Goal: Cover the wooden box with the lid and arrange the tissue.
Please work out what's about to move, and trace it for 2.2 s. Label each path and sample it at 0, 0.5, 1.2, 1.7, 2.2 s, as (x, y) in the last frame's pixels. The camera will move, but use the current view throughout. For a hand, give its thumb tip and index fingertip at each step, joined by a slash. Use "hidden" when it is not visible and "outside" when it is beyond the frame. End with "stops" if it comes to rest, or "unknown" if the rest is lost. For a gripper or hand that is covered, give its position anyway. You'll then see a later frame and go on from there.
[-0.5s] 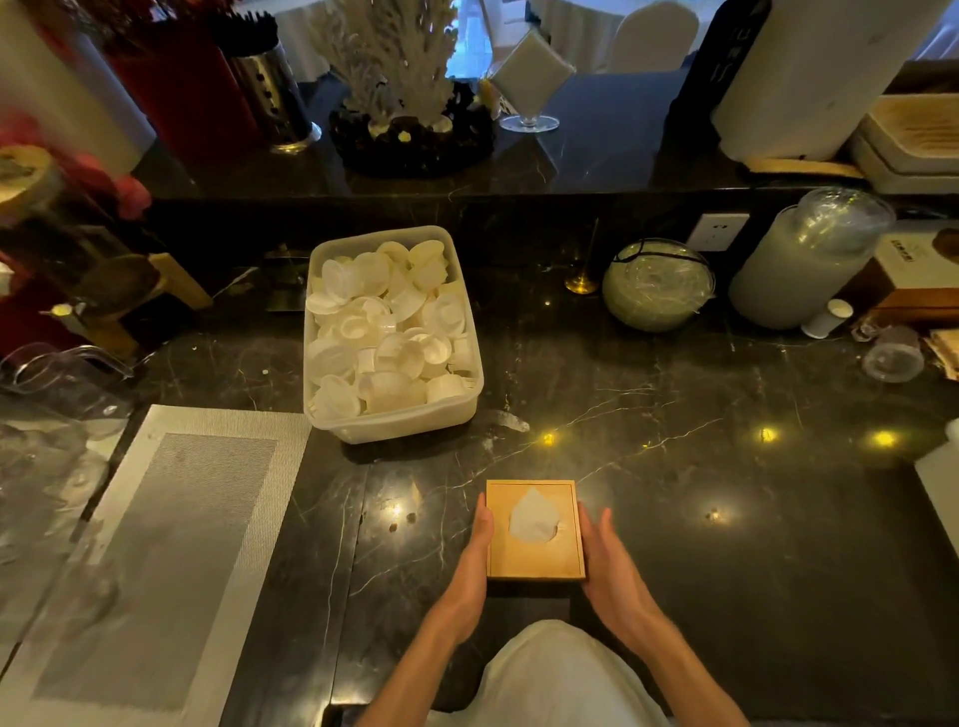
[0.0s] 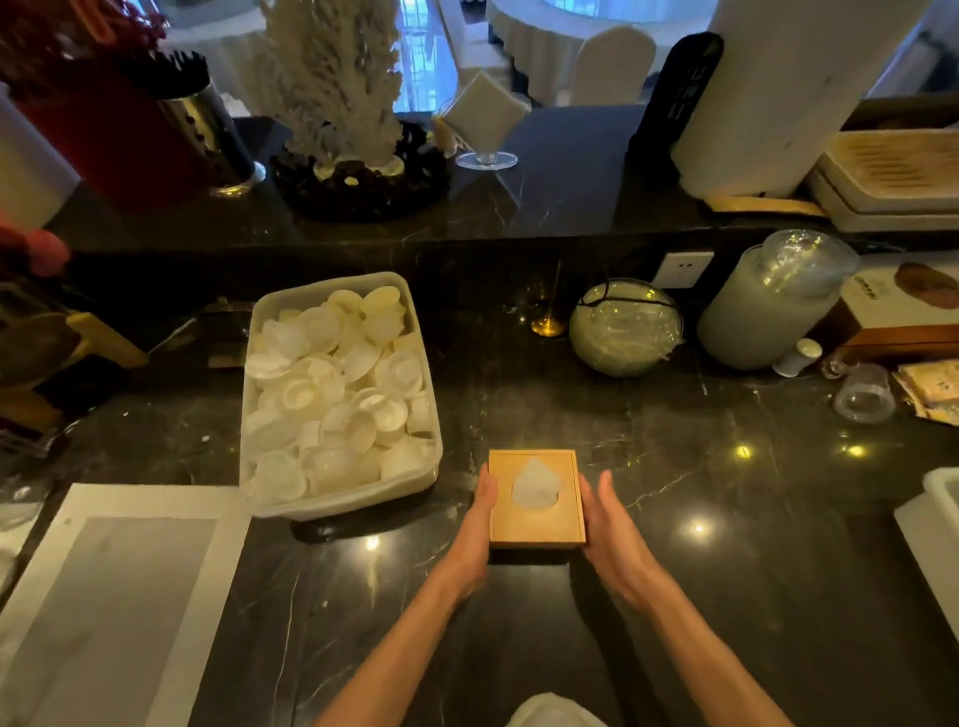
square wooden tissue box: (535, 498) (535, 415) (535, 410) (535, 382) (534, 374)
left hand: (494, 472)/(520, 478) (505, 387)/(517, 401) (536, 476)/(521, 423) (534, 448)/(515, 395) (536, 464)/(519, 390)
right hand: (599, 475)/(558, 471) (588, 386)/(562, 395) (556, 450)/(565, 413) (545, 426)/(559, 394) (540, 422)/(558, 385)

